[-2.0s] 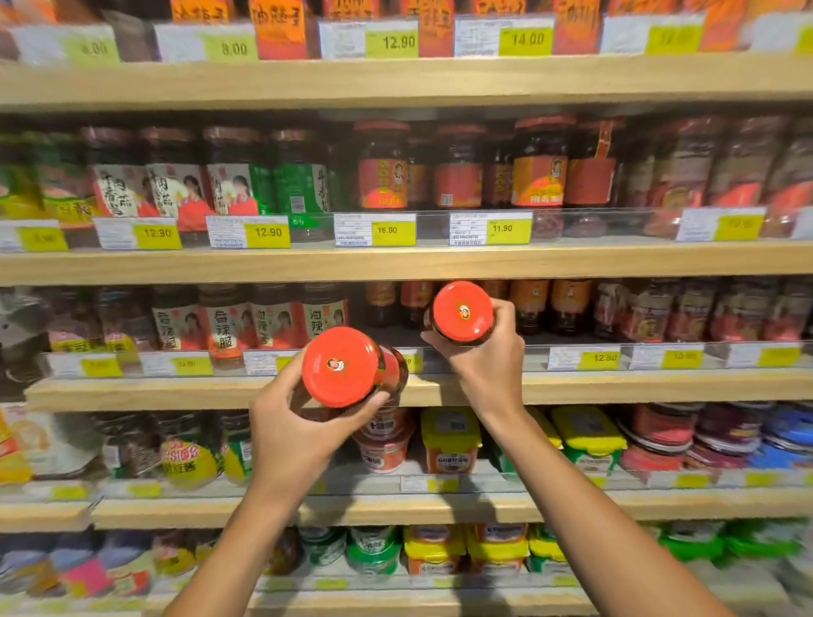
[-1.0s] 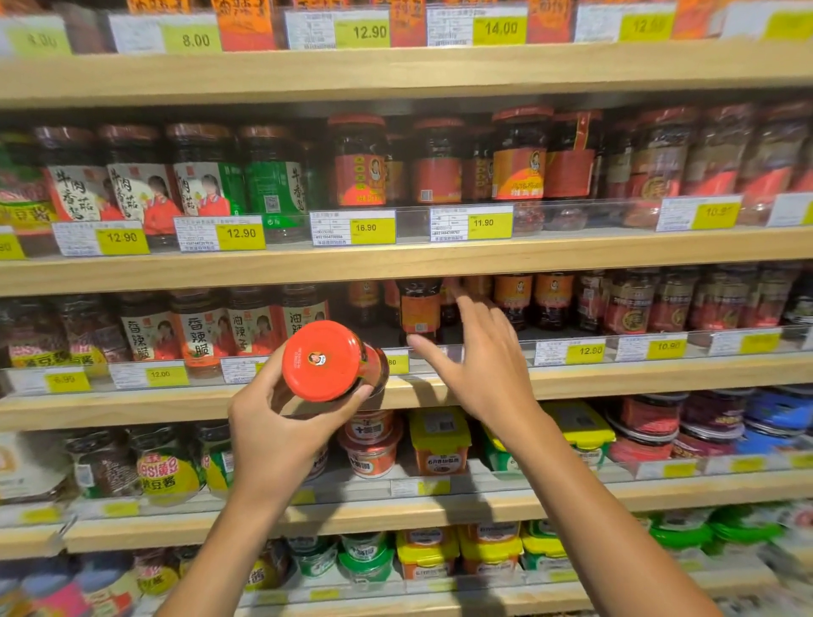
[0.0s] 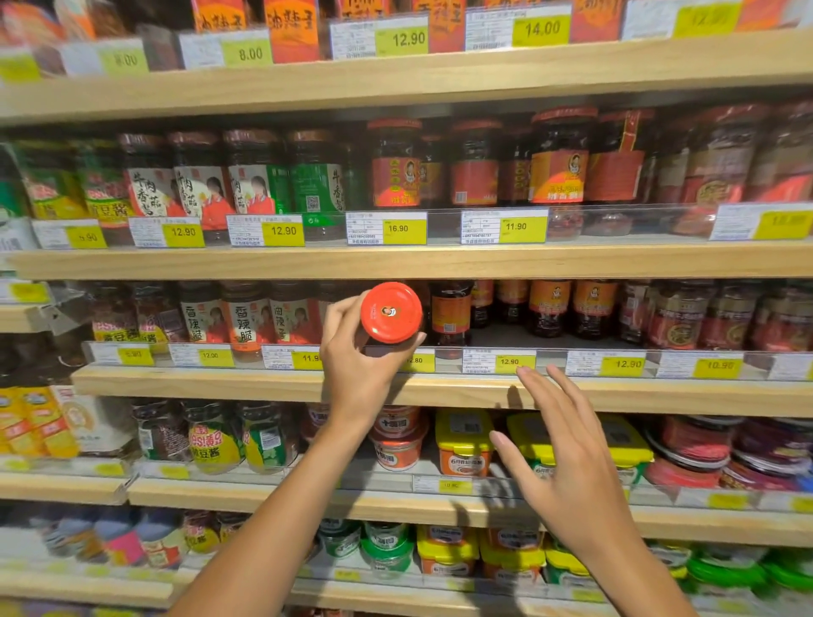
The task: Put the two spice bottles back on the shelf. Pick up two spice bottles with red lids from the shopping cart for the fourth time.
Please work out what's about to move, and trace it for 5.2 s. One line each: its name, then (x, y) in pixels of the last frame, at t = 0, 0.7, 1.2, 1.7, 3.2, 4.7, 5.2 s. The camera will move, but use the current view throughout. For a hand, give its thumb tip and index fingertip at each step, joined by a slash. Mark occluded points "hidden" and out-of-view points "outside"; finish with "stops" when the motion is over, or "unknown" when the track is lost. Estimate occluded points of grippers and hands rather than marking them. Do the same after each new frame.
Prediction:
red-lidded spice jar: (391, 318) (406, 304) (403, 312) (395, 314) hidden hidden hidden
left hand: (421, 334)/(378, 295) (422, 308)/(367, 294) (411, 323)/(380, 300) (393, 422)/(391, 365) unknown
right hand: (498, 436)/(522, 370) (502, 439)/(526, 370) (493, 446)/(507, 382) (469, 442)/(483, 382) unknown

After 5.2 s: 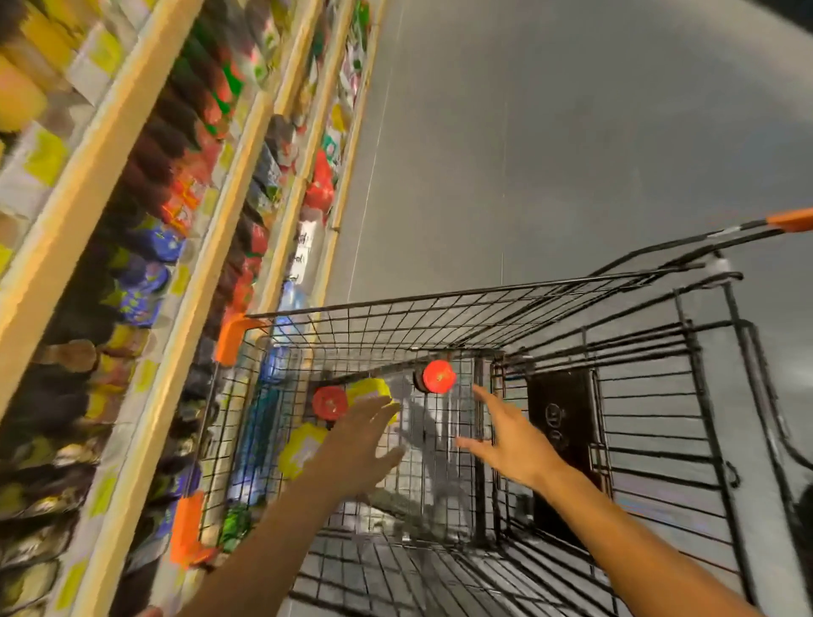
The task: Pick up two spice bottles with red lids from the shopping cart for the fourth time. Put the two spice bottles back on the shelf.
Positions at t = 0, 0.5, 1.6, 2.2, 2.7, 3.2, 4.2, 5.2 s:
red-lidded spice jar: (434, 377) (436, 377) (424, 392) (410, 381) (383, 358) hidden hidden hidden
red-lidded spice jar: (330, 402) (330, 402) (328, 404) (292, 390) (134, 456) hidden hidden hidden
left hand: (405, 444)/(399, 403) (401, 445)/(399, 415) (334, 431)/(315, 380) (321, 399)/(290, 380) (229, 460)/(113, 425) unknown
right hand: (455, 441)/(473, 383) (427, 411)/(452, 372) (406, 413)/(429, 385) (389, 408)/(415, 369) (345, 414)/(385, 326) unknown

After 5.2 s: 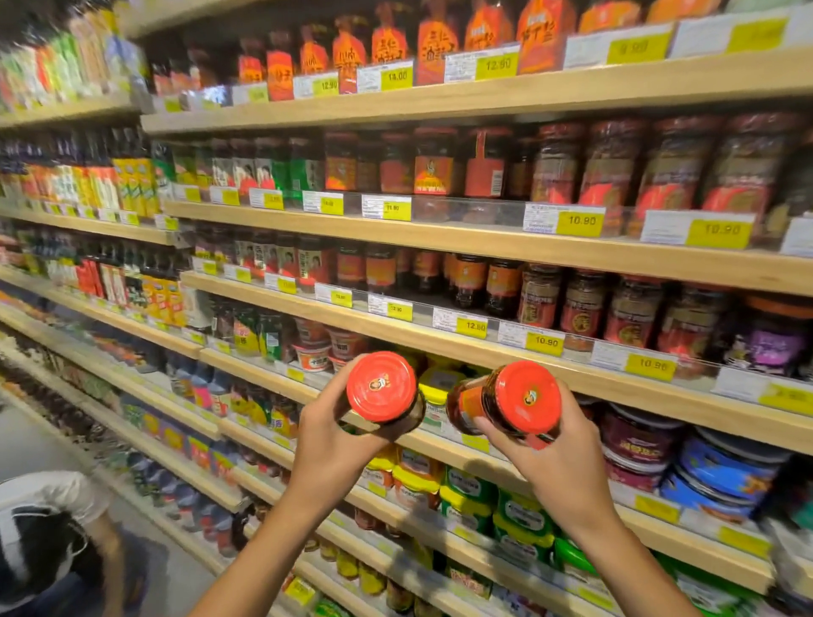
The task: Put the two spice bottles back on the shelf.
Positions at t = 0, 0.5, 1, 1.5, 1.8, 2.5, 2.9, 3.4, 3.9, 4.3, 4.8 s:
red-lidded spice jar: (508, 401) (456, 301) (472, 284) (474, 282) (474, 282) (480, 285) stops
red-lidded spice jar: (385, 394) (358, 302) (370, 290) (377, 283) (389, 279) (403, 273) (420, 274) (430, 278) stops
left hand: (415, 427)/(381, 359) (360, 322)/(341, 272) (364, 307)/(348, 259) (366, 300)/(354, 254) (378, 295)/(366, 249) (394, 292)/(371, 252) (411, 283)/(396, 264) (415, 278)/(406, 275) (376, 298)/(386, 272) (440, 377)/(466, 350) (543, 479)/(595, 454)
right hand: (478, 429)/(513, 371) (415, 312)/(466, 286) (433, 292)/(478, 267) (444, 287)/(476, 293) (468, 287)/(480, 297) (448, 298)/(491, 297) (440, 297)/(475, 267) (433, 297)/(463, 269) (431, 314)/(456, 283) (482, 376)/(509, 345) (619, 527)/(683, 500)

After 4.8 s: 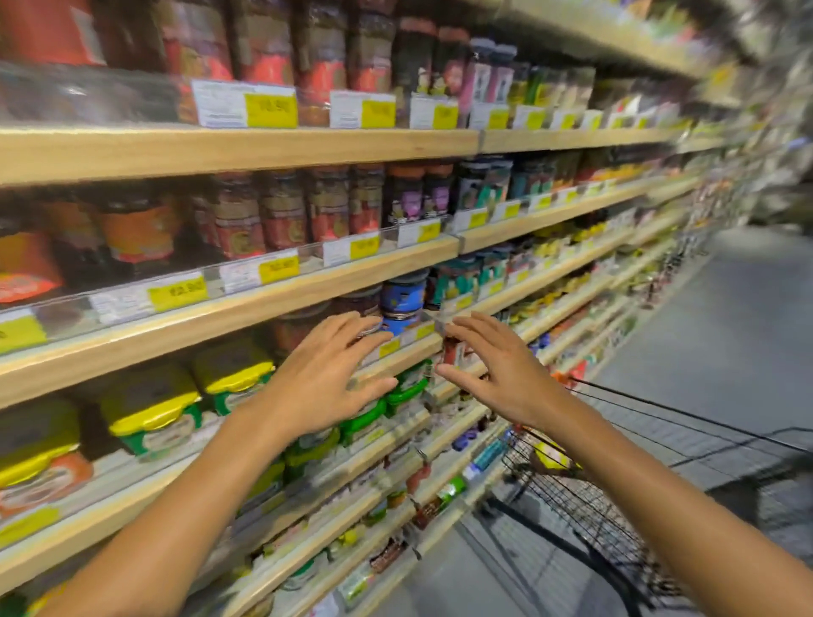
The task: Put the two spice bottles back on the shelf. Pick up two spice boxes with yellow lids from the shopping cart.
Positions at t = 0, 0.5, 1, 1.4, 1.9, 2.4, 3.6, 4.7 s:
green spice box with yellow lid: (551, 454) (551, 454) (551, 454) (551, 454) (551, 454) (551, 454) (551, 454) (594, 470)
left hand: (396, 378)/(390, 334) (617, 376)/(593, 344) (730, 418)/(708, 390) (704, 399)/(698, 381) (639, 381)/(642, 370) (612, 401)/(611, 397) (566, 454)/(559, 452) (550, 481)/(553, 449)
right hand: (443, 366)/(444, 323) (658, 393)/(649, 356) (777, 436)/(769, 408) (750, 418)/(759, 396) (694, 397)/(706, 381) (659, 423)/(662, 408) (601, 487)/(593, 450) (597, 462)/(596, 452)

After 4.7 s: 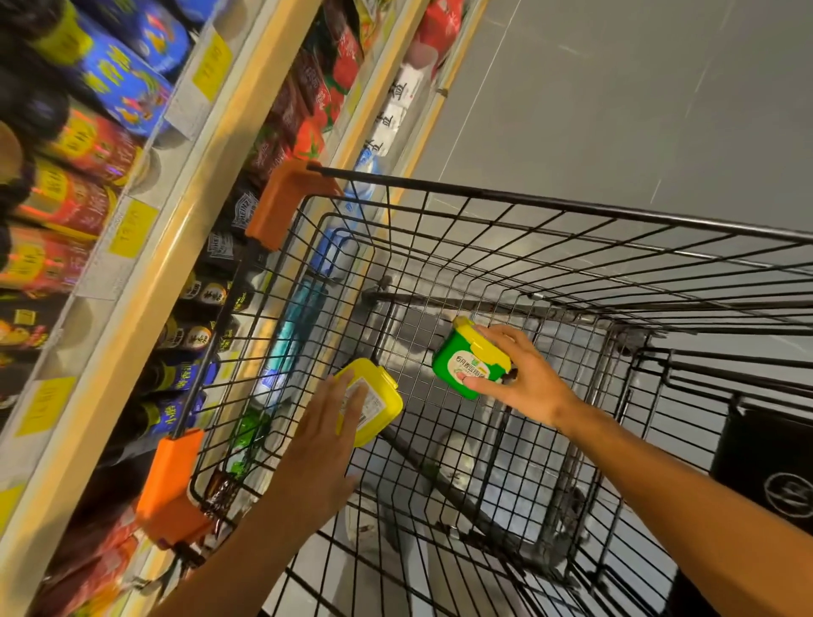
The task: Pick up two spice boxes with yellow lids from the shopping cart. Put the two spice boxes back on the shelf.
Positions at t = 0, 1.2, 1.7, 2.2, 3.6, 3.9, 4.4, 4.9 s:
orange spice box with yellow lid: (365, 401) (405, 363) (410, 368) (327, 437) hidden hidden hidden hidden
green spice box with yellow lid: (471, 360) (478, 368) (476, 369) (533, 448) hidden hidden hidden hidden
left hand: (359, 490)/(359, 388) (409, 398)/(396, 329) (395, 403)/(397, 336) (331, 509)/(296, 378) unknown
right hand: (468, 386)/(472, 326) (474, 409)/(492, 342) (475, 410)/(491, 343) (519, 529)/(581, 388) unknown

